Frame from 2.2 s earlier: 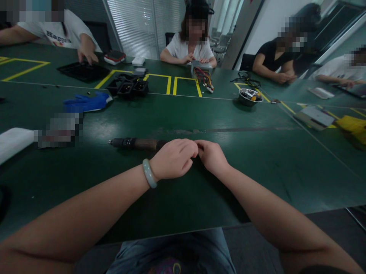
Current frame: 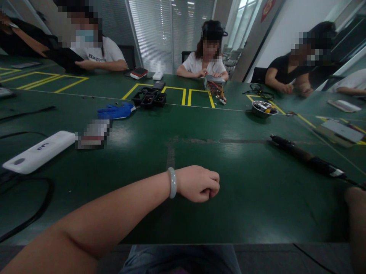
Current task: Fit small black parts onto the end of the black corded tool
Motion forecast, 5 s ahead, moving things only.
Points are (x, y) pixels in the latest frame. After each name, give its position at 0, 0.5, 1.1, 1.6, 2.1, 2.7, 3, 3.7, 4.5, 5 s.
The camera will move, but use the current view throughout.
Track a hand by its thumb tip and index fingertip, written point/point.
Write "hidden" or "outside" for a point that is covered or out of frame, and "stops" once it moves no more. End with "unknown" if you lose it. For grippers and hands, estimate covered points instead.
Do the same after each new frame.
black corded electric screwdriver: (306, 158) (291, 152) (282, 148) (175, 142) (158, 150) (159, 148) stops
left hand: (209, 194)/(212, 197) (209, 195)/(212, 197) (210, 194)/(214, 196) (201, 160)/(207, 142) (195, 157)/(195, 150) (195, 155)/(195, 153) (195, 155)/(195, 153) (196, 155)/(195, 152) (197, 155)/(196, 155) (196, 156)/(196, 156)

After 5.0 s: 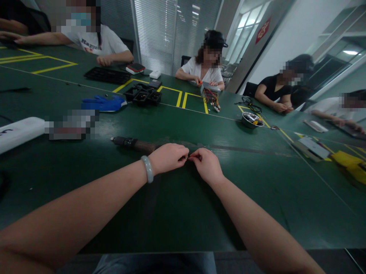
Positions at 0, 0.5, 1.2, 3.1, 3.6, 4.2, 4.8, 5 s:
black corded electric screwdriver: (149, 147) (149, 148) (148, 148) hidden (281, 163) (262, 154) (178, 143) (171, 145)
left hand: (185, 159)/(185, 159) (185, 159)/(186, 159) (197, 201)/(190, 195) (195, 203)/(188, 196) (196, 203)/(188, 196) (197, 202)/(190, 195) (200, 197)/(191, 191) (199, 170)/(203, 160)

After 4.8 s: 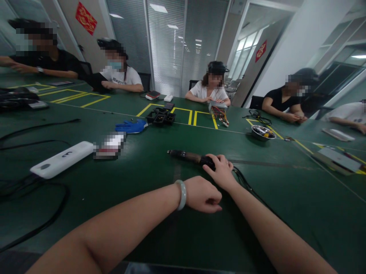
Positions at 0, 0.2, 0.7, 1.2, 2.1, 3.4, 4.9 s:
black corded electric screwdriver: (194, 158) (188, 160) (183, 162) (180, 163) stops
left hand: (220, 210)/(211, 205) (218, 184)/(220, 174) (212, 170)/(209, 156) (210, 182)/(202, 163) (208, 179)/(210, 176) (209, 181)/(208, 178) (208, 181)/(207, 178)
right hand: (206, 166)/(207, 156) (203, 170)/(202, 156) (203, 177)/(207, 159) (222, 190)/(221, 178) (227, 189)/(233, 188) (226, 171)/(222, 171) (216, 182)/(216, 183)

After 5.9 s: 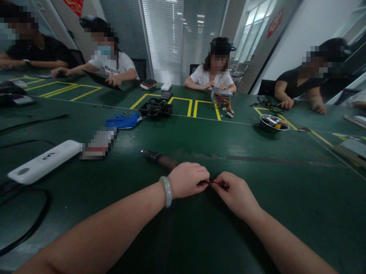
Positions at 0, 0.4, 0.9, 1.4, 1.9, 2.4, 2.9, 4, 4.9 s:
right hand: (215, 185)/(216, 188) (214, 185)/(216, 188) (215, 185)/(216, 188) (212, 182)/(213, 184) (212, 181)/(214, 183) (213, 179)/(215, 178) (215, 182)/(215, 175) (218, 186)/(217, 185) (215, 184)/(215, 184)

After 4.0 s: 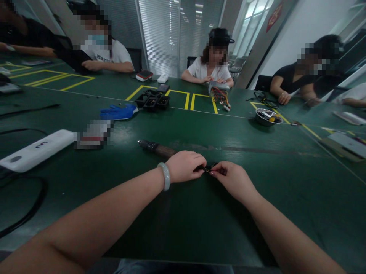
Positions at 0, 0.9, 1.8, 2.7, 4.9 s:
left hand: (203, 171)/(204, 168) (203, 170)/(204, 168) (204, 170)/(206, 168) (209, 174)/(211, 166) (207, 205)/(201, 198)

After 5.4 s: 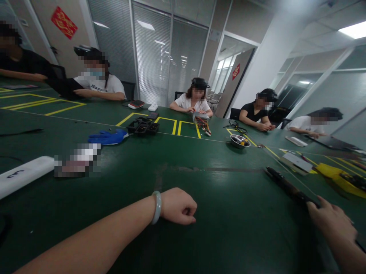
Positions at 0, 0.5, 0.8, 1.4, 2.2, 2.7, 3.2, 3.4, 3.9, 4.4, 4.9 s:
black corded electric screwdriver: hidden (286, 186) (244, 172) (163, 172) (161, 175) (160, 179) stops
left hand: (194, 223)/(188, 218) (194, 223)/(188, 218) (194, 224)/(189, 218) (192, 198)/(192, 167) (189, 186)/(189, 175) (189, 191)/(190, 181) (193, 191)/(193, 188) stops

